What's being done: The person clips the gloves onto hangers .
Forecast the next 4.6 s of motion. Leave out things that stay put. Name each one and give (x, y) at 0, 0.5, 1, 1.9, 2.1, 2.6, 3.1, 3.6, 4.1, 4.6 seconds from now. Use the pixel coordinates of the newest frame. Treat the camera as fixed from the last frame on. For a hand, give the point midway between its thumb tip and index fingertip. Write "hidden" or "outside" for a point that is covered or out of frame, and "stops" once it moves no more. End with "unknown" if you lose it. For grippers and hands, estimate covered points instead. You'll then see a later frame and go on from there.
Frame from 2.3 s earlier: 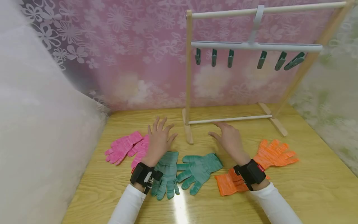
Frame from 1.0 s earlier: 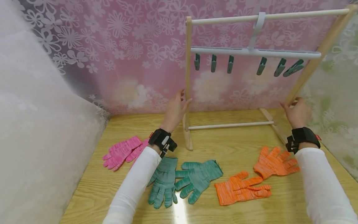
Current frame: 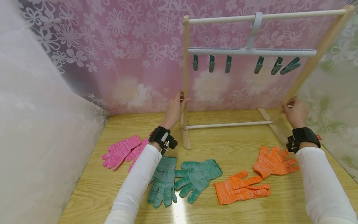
wooden rack with white rails: (247, 19) (237, 19) (224, 19) (205, 21) (200, 21) (193, 22) (188, 24) stops
gray hanger with green clips: (249, 52) (240, 52) (228, 52) (211, 54) (206, 55) (202, 57) (196, 58) stops
left hand: (190, 97) (184, 96) (175, 96) (161, 98) (158, 99) (153, 100) (149, 102) stops
right hand: (286, 103) (279, 104) (271, 105) (259, 106) (257, 106) (253, 108) stops

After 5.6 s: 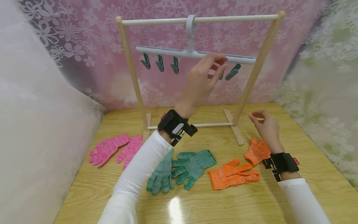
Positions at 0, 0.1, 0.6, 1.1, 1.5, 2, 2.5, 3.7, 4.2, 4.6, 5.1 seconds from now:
gray hanger with green clips: (191, 54) (191, 54) (192, 54) (188, 53) (188, 53) (187, 53) (187, 53) (185, 53) stops
orange knit glove: (258, 151) (258, 151) (258, 151) (258, 151) (258, 151) (265, 148) (266, 149) (257, 144) (247, 133) (240, 126) (236, 119)
left hand: (227, 64) (236, 67) (239, 75) (238, 81) (239, 81) (237, 80) (238, 81) (238, 83) (236, 82) stops
right hand: (254, 115) (254, 116) (262, 121) (253, 140) (251, 154) (249, 156) (253, 157) (250, 130) (244, 119) (238, 112) (237, 105)

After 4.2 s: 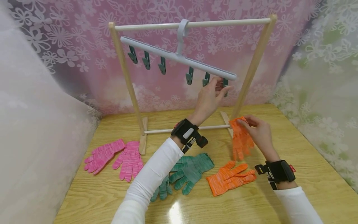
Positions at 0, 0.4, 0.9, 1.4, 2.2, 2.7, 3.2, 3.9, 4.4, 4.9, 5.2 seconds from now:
orange knit glove: (241, 137) (233, 131) (227, 124) (228, 118) (227, 116) (228, 116) (228, 114) (227, 110) (228, 110) (228, 108) (227, 106)
left hand: (230, 85) (231, 84) (230, 83) (231, 83) (229, 83) (229, 84) (230, 84) (232, 83) (230, 85) (226, 94) (221, 94)
right hand: (240, 121) (233, 114) (233, 108) (233, 102) (233, 98) (232, 96) (233, 95) (235, 98) (238, 104) (239, 105) (237, 108)

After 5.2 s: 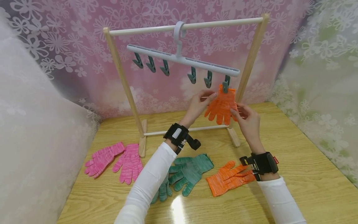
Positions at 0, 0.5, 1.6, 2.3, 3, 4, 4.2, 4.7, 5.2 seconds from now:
orange knit glove: (228, 179) (228, 179) (228, 179) (228, 180) (233, 177) (236, 169) stops
left hand: (217, 94) (211, 89) (211, 73) stops
right hand: (234, 107) (230, 116) (225, 142) (225, 176) (231, 175) (234, 163) (234, 162) (230, 147) (226, 150)

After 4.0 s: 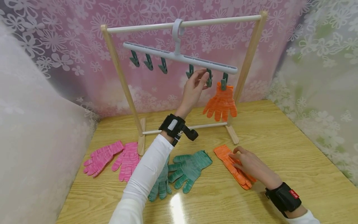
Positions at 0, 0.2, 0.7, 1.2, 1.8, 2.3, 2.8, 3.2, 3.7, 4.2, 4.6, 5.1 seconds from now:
orange knit glove: (235, 166) (234, 166) (233, 164) (233, 165) (233, 165) (233, 166) (231, 163) (230, 158) (227, 148) (219, 132) (211, 120) (211, 115)
right hand: (233, 160) (232, 160) (228, 145) (224, 148) (225, 149) (226, 151) (225, 145) (226, 139) (225, 130) (220, 118) (216, 108) (216, 100)

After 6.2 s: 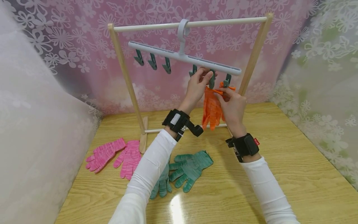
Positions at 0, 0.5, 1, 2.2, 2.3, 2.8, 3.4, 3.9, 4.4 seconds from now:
orange knit glove: (212, 108) (212, 107) (212, 105) (213, 101) (213, 102) (215, 102) (213, 99) (211, 98) (211, 98)
left hand: (216, 72) (216, 72) (216, 72) (213, 73) (212, 73) (211, 79) (200, 79) (197, 70) (197, 68)
right hand: (218, 91) (217, 89) (218, 85) (218, 101) (218, 102) (220, 102) (221, 106) (220, 114) (210, 133)

